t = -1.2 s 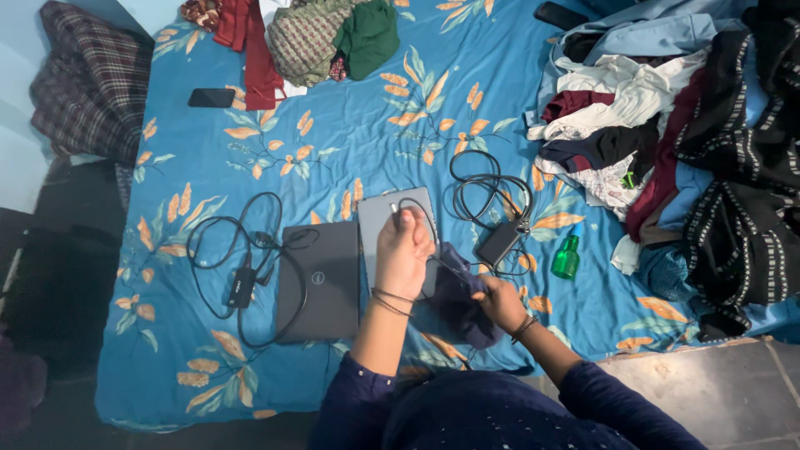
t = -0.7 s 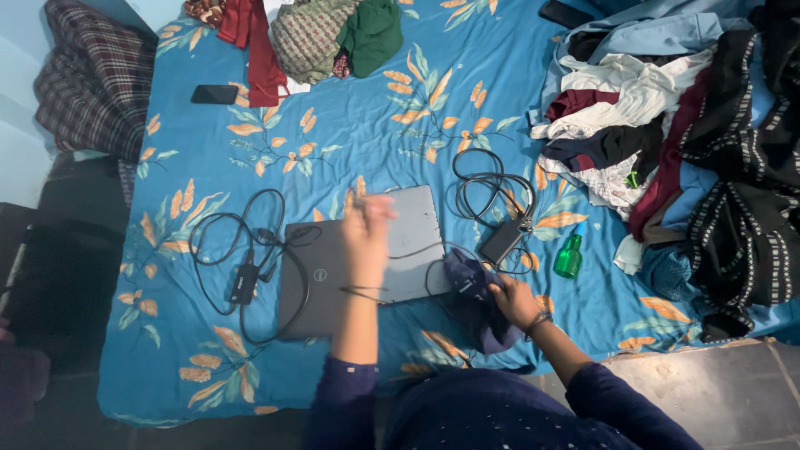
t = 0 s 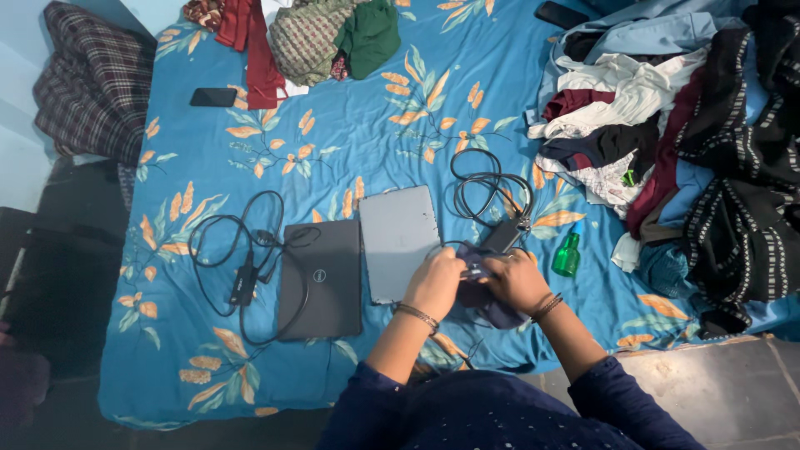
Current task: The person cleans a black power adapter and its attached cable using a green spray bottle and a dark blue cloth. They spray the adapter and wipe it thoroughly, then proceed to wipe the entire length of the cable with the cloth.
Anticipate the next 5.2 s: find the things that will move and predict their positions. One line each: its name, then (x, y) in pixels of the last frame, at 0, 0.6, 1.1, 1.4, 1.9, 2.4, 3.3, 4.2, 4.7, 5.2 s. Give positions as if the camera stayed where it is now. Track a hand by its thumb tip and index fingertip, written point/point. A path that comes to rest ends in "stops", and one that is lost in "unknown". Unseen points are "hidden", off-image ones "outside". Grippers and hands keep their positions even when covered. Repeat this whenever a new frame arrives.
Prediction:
black power adapter with cable: (501, 238) (496, 235) (500, 235) (500, 234) (502, 234) (493, 245) (480, 254) (463, 250) (484, 257) (479, 247)
dark blue cloth: (481, 294) (522, 287) (477, 307) (485, 292) (503, 293) (486, 309) (482, 296) (466, 288) (481, 267) (480, 275)
left hand: (458, 269)/(458, 270) (371, 226)/(370, 224) (459, 255)/(468, 257) (426, 234)/(439, 244) (285, 210)/(297, 212) (465, 266)/(462, 267) (464, 252)/(467, 270) (416, 235)/(422, 252) (476, 274)/(473, 267) (452, 245)/(450, 241)
right hand: (486, 281)/(489, 264) (538, 261)/(545, 257) (477, 268)/(480, 261) (473, 280)/(478, 268) (523, 289)/(528, 284) (479, 279)/(484, 269) (497, 282)/(499, 269) (476, 271)/(478, 256) (499, 235)/(505, 240) (494, 240)/(493, 251)

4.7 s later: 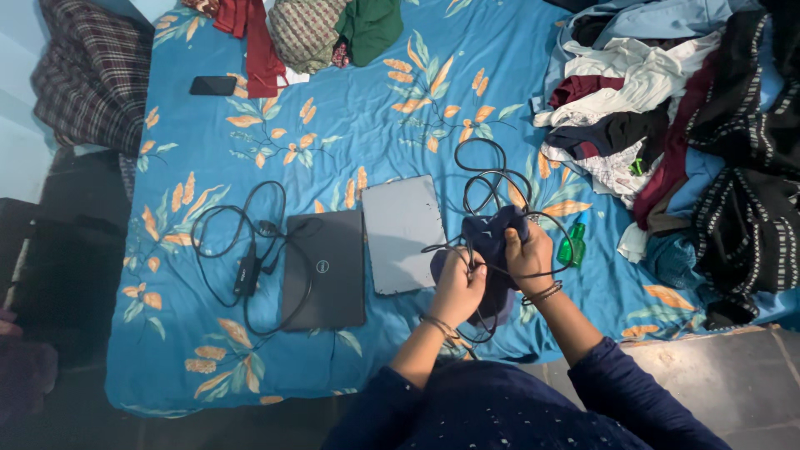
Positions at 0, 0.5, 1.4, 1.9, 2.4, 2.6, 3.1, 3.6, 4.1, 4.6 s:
black power adapter with cable: (490, 250) (485, 240) (468, 267) (462, 274) (469, 253) (458, 254) (458, 265) (469, 266) stops
dark blue cloth: (488, 260) (486, 269) (498, 268) (484, 264) (538, 243) (501, 235) (482, 262) (492, 282) (483, 281) (484, 280)
left hand: (483, 268)/(479, 260) (458, 238)/(456, 234) (479, 284)/(487, 256) (477, 275)/(495, 259) (449, 262)/(450, 241) (458, 261)/(465, 238) (454, 264)/(460, 226) (462, 265)/(470, 227) (464, 262)/(458, 243) (462, 261)/(455, 245)
right hand: (506, 228)/(513, 233) (501, 233)/(500, 244) (513, 253)/(502, 246) (506, 249)/(500, 216) (570, 239)/(568, 217) (492, 277)/(492, 249) (490, 244)/(485, 226) (495, 233)/(499, 225) (485, 238)/(488, 231) (482, 243)/(486, 235)

